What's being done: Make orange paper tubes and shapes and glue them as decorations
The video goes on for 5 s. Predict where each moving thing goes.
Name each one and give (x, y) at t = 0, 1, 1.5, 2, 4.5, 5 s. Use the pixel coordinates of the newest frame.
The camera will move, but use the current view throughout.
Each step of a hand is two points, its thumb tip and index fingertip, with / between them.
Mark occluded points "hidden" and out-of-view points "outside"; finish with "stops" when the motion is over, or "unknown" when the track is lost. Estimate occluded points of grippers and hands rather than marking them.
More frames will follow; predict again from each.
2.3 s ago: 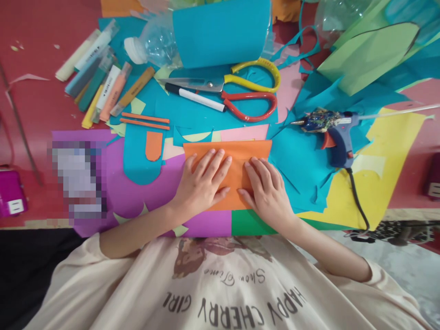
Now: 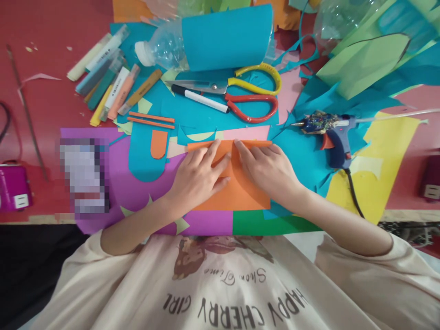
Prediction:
orange paper sheet: (231, 176) (230, 175) (229, 173) (229, 154) (227, 64) (226, 66)
left hand: (228, 176)/(227, 155) (202, 172)/(209, 153) (219, 163)/(218, 143) (189, 142)/(179, 154) (195, 129)/(198, 121) (195, 130)/(200, 121)
right hand: (247, 157)/(236, 142) (269, 161)/(269, 143) (267, 153)/(261, 157) (265, 99)/(256, 81) unknown

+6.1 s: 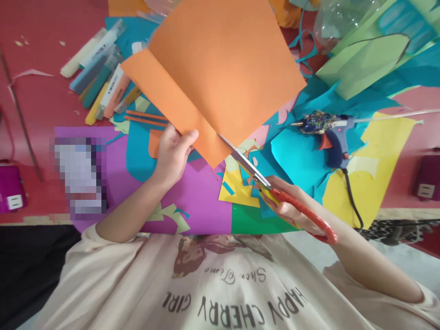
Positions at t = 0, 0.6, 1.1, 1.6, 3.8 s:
orange paper sheet: (220, 70) (216, 71) (217, 76) (218, 82) (229, 91)
left hand: (197, 133)/(197, 123) (195, 134)/(195, 126) (195, 134)/(191, 118) (204, 142)/(200, 124) (216, 156)/(207, 129)
right hand: (278, 208)/(253, 192) (278, 212)/(260, 198) unknown

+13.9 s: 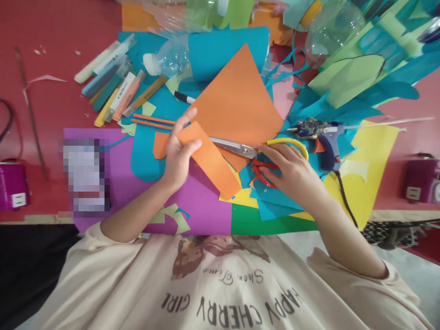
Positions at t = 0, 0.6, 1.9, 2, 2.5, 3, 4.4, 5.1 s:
wide orange paper strip: (210, 159) (223, 160) (246, 143) (244, 143) (231, 140) (226, 128) (214, 129) (215, 143)
plastic bottle wrapped in blue paper: (212, 54) (212, 54) (212, 54) (212, 54) (212, 54) (212, 54) (247, 9) (277, 151)
blue hot glue gun: (326, 137) (326, 137) (326, 137) (326, 137) (326, 137) (327, 136) (339, 141) (339, 141)
pale green paper scrap: (173, 84) (173, 84) (173, 84) (173, 84) (173, 84) (173, 84) (193, 48) (235, 156)
left hand: (200, 138)/(197, 112) (227, 132)/(215, 133) (217, 151)/(222, 146) (209, 143)/(215, 151) (196, 126)/(219, 141) (193, 128)/(217, 135) (207, 130)/(213, 128) (224, 149)/(215, 150)
right hand: (263, 165)/(254, 149) (226, 154)/(233, 162) (247, 136)/(246, 155) (247, 137)/(247, 155) (276, 127)/(268, 129) (317, 158)/(338, 150) (250, 76)/outside (264, 169)/(275, 137)

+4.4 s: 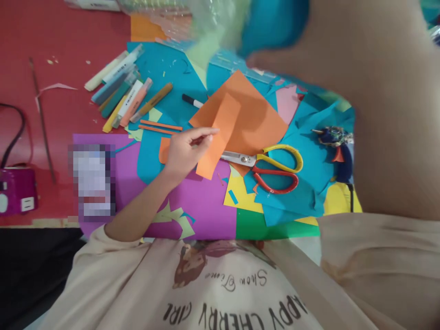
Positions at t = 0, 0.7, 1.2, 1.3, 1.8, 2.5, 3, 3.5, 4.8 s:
wide orange paper strip: (219, 134) (220, 147) (220, 147) (220, 147) (225, 144) (215, 135) (189, 137) (195, 152) (199, 153)
plastic bottle wrapped in blue paper: (254, 20) (283, 156) (289, 159) (293, 161) (292, 166) (273, 154) (255, 139) (256, 158) (256, 156)
pale green paper scrap: (201, 57) (241, 161) (217, 125) (198, 64) (247, 58) stops
left hand: (213, 135)/(218, 133) (230, 154)/(221, 154) (202, 119)/(192, 134) (178, 100)/(182, 104) (224, 153)/(207, 147) (209, 128)/(208, 134) (202, 156)/(199, 127) (222, 172)/(213, 146) (206, 167)/(205, 123)
right hand: (256, 83)/outside (270, 174)/(281, 141) (274, 169)/(287, 135) (278, 169)/(291, 137) (275, 178)/(288, 147) (261, 168)/(263, 136) (244, 153)/(244, 121) (247, 173)/(247, 144) (231, 169)/(235, 144)

